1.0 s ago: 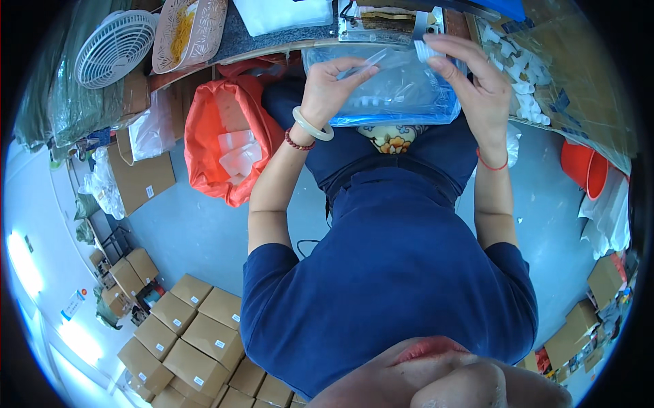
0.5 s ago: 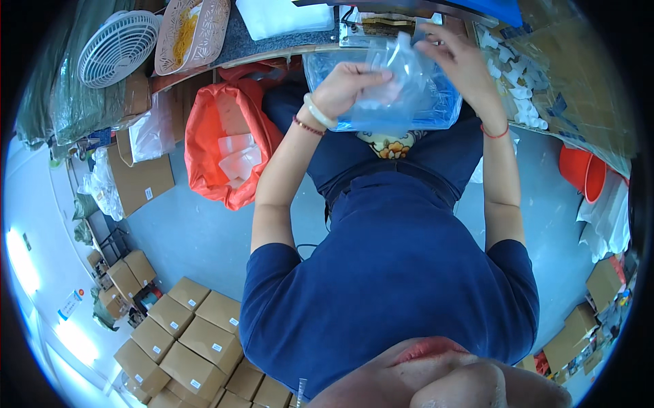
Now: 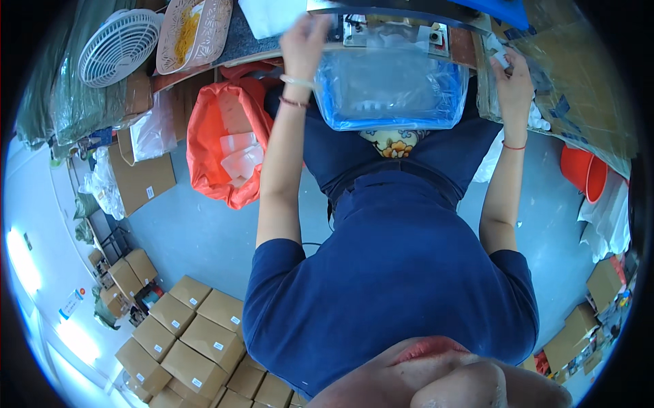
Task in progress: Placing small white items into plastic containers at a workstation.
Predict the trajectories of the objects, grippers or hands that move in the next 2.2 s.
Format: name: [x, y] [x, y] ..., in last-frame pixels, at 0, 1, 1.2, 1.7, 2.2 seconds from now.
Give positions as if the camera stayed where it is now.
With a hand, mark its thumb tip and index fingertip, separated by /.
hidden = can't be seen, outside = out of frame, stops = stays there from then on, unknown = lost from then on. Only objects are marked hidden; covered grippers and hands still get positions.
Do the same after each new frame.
clear plastic bag: [286, 16] [399, 99] [400, 59] [399, 52] hidden
clear plastic bag: hidden hidden hidden [296, 25] [371, 66]
small white plastic piece: [501, 59] [401, 64] [395, 21] hidden hidden
left hand: [335, 27]/[325, 19] [389, 89]/[396, 87] [389, 48]/[397, 47] [323, 49]/[314, 30] [330, 58]/[327, 50]
right hand: [493, 60]/[502, 48] [416, 59]/[413, 45] [481, 43]/[482, 29] [492, 57]/[494, 46] [428, 80]/[430, 63]

